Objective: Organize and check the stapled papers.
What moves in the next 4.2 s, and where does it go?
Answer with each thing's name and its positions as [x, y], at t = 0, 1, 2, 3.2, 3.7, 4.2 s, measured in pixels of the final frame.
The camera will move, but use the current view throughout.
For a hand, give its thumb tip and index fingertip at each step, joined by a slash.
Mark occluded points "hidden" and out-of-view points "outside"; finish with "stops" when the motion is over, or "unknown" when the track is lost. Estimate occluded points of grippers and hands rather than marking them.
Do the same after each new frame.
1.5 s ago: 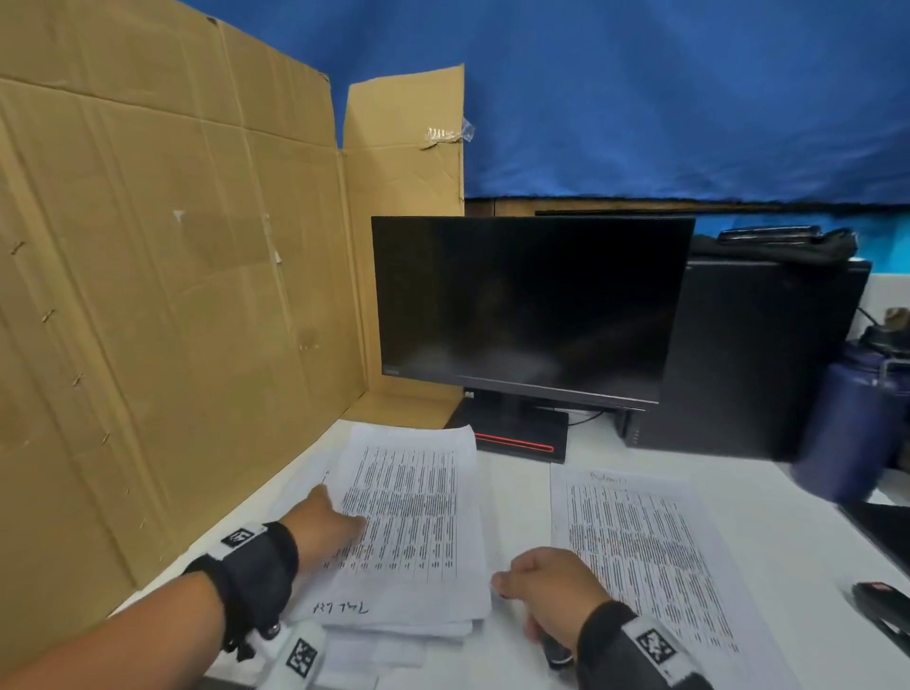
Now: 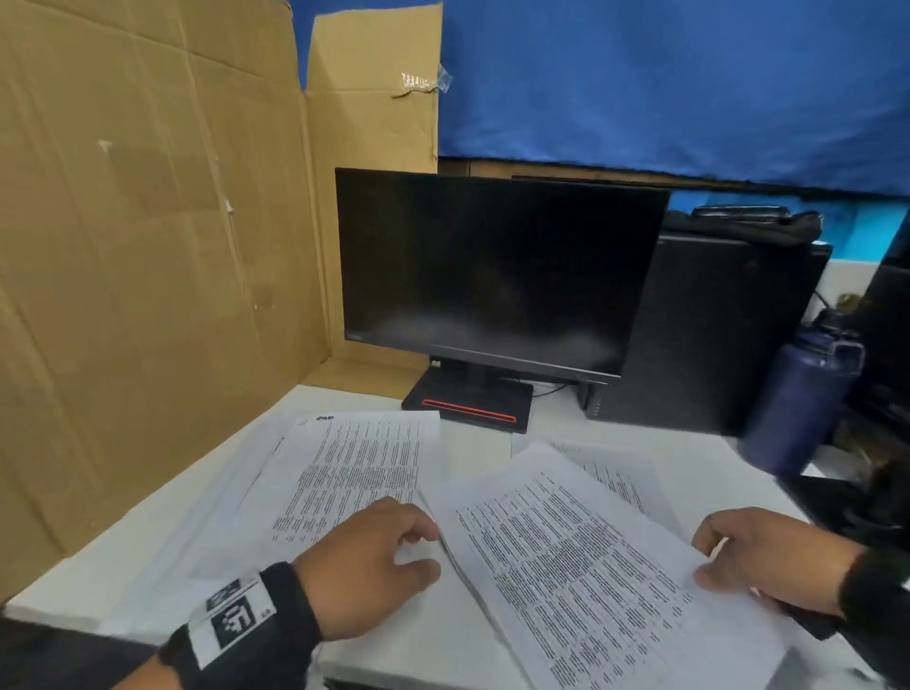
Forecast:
paper packet marked "Task List": [590, 576] [586, 610] [528, 597] stops
left hand: [439, 560]/[441, 538] [476, 635]/[489, 563] [469, 624]/[453, 549] stops
right hand: [695, 601]/[717, 582] [523, 549]/[550, 546] [475, 549]/[451, 536] [468, 553]/[448, 537] [467, 548]/[444, 538] [464, 543]/[438, 538]

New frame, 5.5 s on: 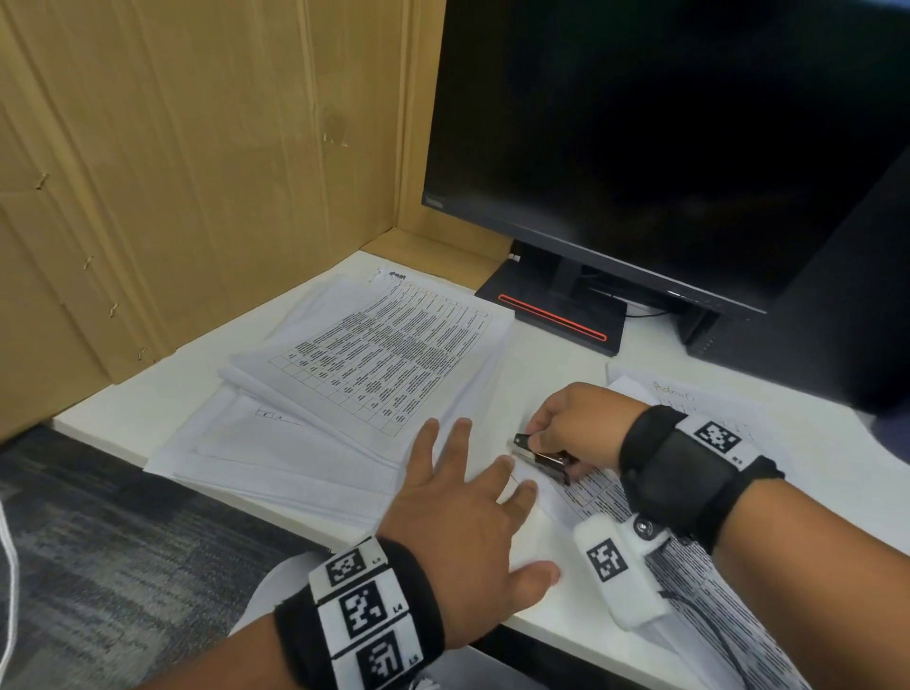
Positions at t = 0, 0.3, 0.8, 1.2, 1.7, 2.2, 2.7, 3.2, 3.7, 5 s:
small black staple remover: [545, 457] [565, 439] hidden hidden hidden hidden [615, 456] stops
left hand: [557, 561]/[535, 466] [556, 561]/[536, 466] [557, 560]/[539, 459] [550, 577]/[518, 502] [549, 567]/[524, 468] [554, 575]/[530, 480] [449, 423]/[457, 426] [495, 527]/[498, 514] [513, 518]/[511, 509] [584, 607]/[556, 552]
right hand: [534, 439]/[530, 442] [554, 426]/[552, 415] [532, 393]/[510, 393] [518, 399]/[507, 395] [511, 395]/[506, 398] [510, 404]/[512, 413] [495, 666]/[494, 606] outside outside [883, 514]/[900, 496]

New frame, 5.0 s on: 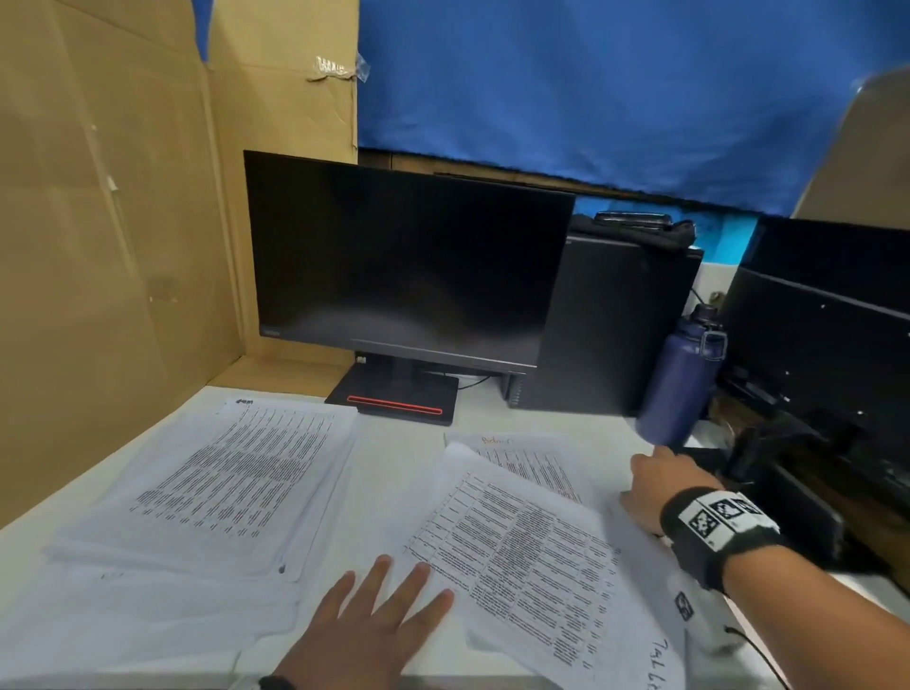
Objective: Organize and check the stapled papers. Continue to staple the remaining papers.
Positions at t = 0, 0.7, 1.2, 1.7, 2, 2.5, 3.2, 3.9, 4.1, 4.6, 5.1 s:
paper packet marked "Task List": [523, 562] [541, 519] [500, 464] [500, 449] [484, 446] [488, 450] [469, 423] [508, 412] [506, 441] [505, 420] [499, 451]
left hand: [432, 645]/[416, 610] [434, 552]/[363, 477] [406, 428]/[405, 405] [398, 401]/[406, 369] [400, 472]/[399, 442] [415, 508]/[428, 479] [406, 364]/[419, 384] [391, 464]/[421, 443] [391, 476]/[411, 474] [413, 466]/[433, 449] [396, 509]/[406, 479]
right hand: [623, 490]/[635, 474] [630, 517]/[629, 520] [569, 463]/[575, 431] [565, 413]/[570, 391] [551, 478]/[550, 455] [564, 507]/[552, 466] [575, 449]/[516, 350] [566, 450]/[566, 410] [553, 465]/[561, 440] [561, 465]/[557, 446] [551, 499]/[561, 461]

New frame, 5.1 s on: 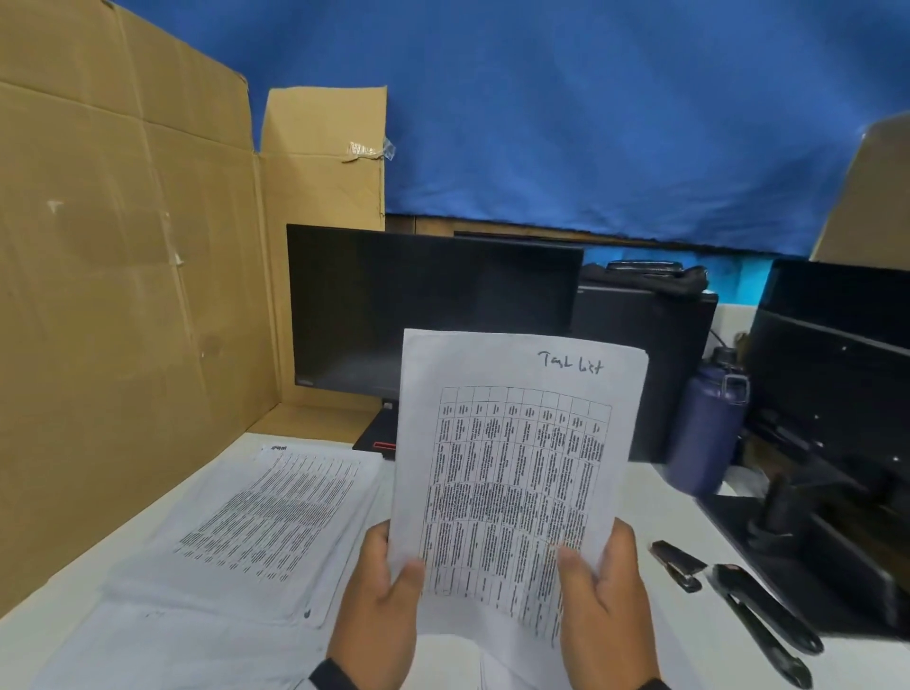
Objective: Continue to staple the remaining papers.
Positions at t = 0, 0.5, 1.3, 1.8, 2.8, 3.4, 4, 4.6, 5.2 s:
paper packet marked "Task List": [512, 498] [504, 520] [494, 499] [498, 500] [462, 582] outside outside outside outside
black stapler with orange tab: [764, 619] [764, 619] [764, 619] [755, 606] [743, 590] [850, 571] [836, 602] [862, 632] [888, 653]
left hand: [415, 554]/[423, 524] [435, 511]/[418, 463] [419, 483]/[424, 459] [434, 485]/[440, 463] [396, 520]/[401, 525] [469, 614]/[459, 639] [503, 665]/outside [485, 648]/outside [547, 689]/outside
right hand: [563, 547]/[572, 508] [601, 458]/[598, 440] [573, 444]/[596, 408] [591, 396]/[595, 335] [732, 587]/[759, 598] [743, 579]/[766, 534] [697, 633]/[732, 632] outside/[773, 519] outside/[769, 559]

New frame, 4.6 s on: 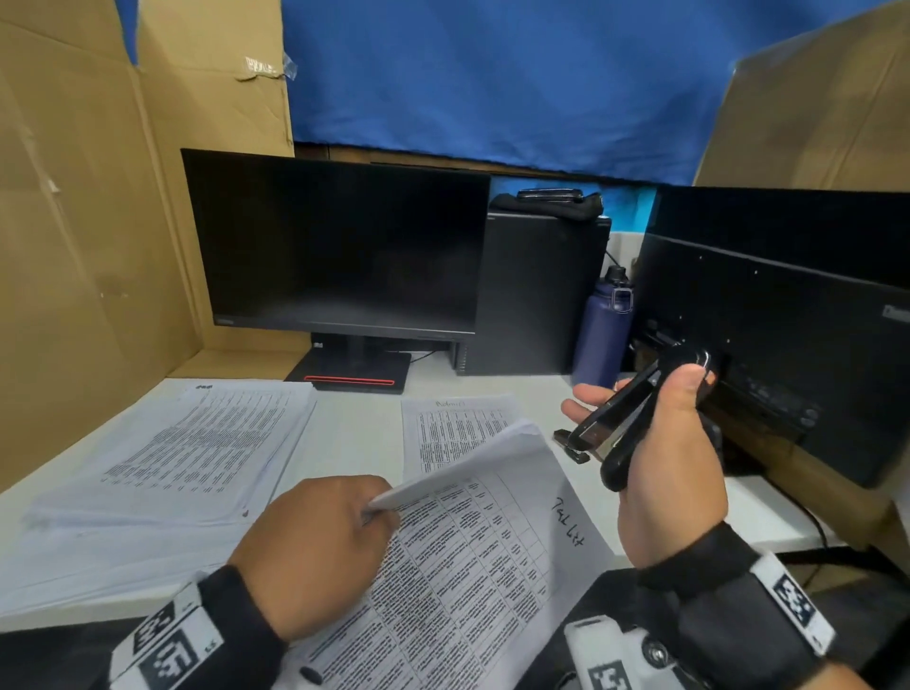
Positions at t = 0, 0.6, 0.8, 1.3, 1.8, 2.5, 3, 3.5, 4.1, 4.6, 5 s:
paper packet marked "Task List": [455, 583] [505, 569] [504, 573] [510, 580] [509, 588] [525, 590] [436, 440] [476, 468] [483, 464] [488, 465] [482, 458]
black stapler with orange tab: [640, 413] [640, 407] [646, 410] [643, 413] [643, 416] [663, 395] [663, 470] [640, 494] [636, 489] [636, 492] [634, 483]
paper packet with bold corner label: [192, 448] [192, 448] [192, 448] [192, 448] [192, 448] [192, 448] [192, 448] [192, 448] [192, 448] [192, 448] [220, 446]
left hand: [396, 495]/[371, 532] [447, 516]/[431, 544] [452, 518]/[434, 545] [454, 524]/[429, 555] [460, 525]/[435, 559] [478, 534]/[461, 558] [374, 410]/[369, 413] [417, 436]/[391, 416] [477, 577]/[474, 482] [460, 520]/[432, 444] [164, 445]/[132, 466]
right hand: [696, 366]/[611, 369] [717, 391]/[596, 386] [723, 395]/[600, 389] [716, 399]/[591, 400] [724, 406]/[589, 403] [622, 380]/[599, 400] [643, 463]/[644, 465] [624, 480]/[630, 499] [621, 485]/[631, 499] [626, 482]/[635, 510] [620, 469]/[645, 495]

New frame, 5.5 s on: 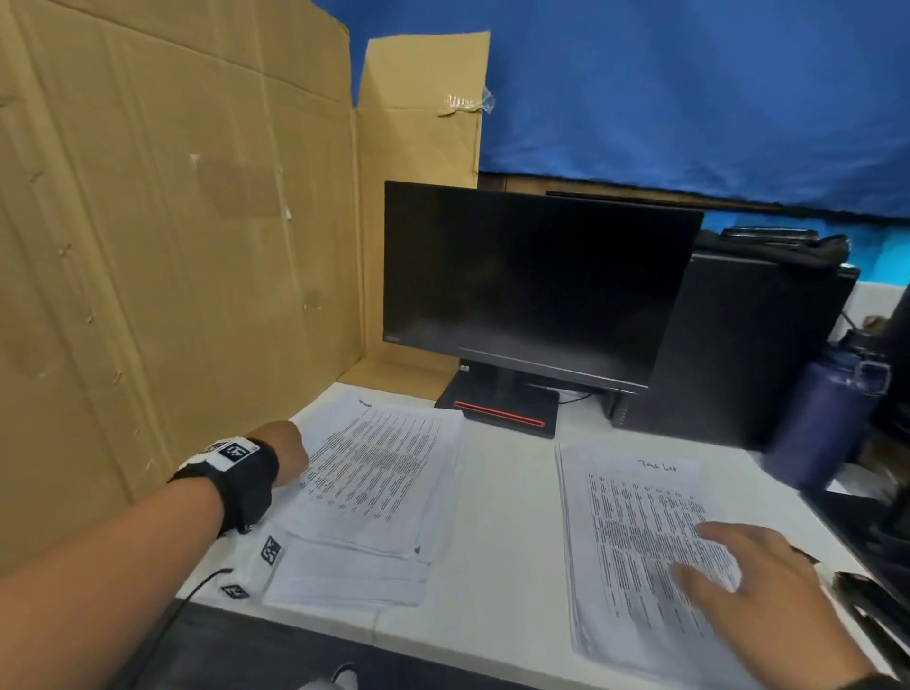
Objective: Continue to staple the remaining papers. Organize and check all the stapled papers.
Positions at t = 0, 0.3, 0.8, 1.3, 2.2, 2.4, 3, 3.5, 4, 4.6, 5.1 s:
small black staple remover: [783, 554] [783, 554] [783, 554] [798, 555] [851, 558] [800, 591] [750, 629] [690, 610] [721, 608] [707, 626] [701, 633]
paper packet with bold corner label: [367, 469] [354, 472] [433, 443] [541, 502] [632, 629] [639, 686] outside [590, 685] outside outside outside
left hand: [289, 452]/[290, 458] [271, 452]/[290, 435] [325, 465]/[341, 448] [469, 447]/[492, 438] [563, 561]/[596, 569] [612, 607]/[626, 616] [623, 599]/[643, 610] [591, 562]/[613, 554] [632, 584]/[654, 567] [645, 593]/[667, 582] [644, 586]/[666, 596]
right hand: [665, 585]/[681, 543] [518, 565]/[528, 528] [500, 466]/[504, 443] [669, 463]/[653, 484] [775, 531]/[765, 518] [716, 566]/[717, 577] [674, 605]/[660, 509] [630, 619]/[665, 568] [670, 601]/[681, 555] [665, 623]/[704, 601] [658, 625]/[689, 602]

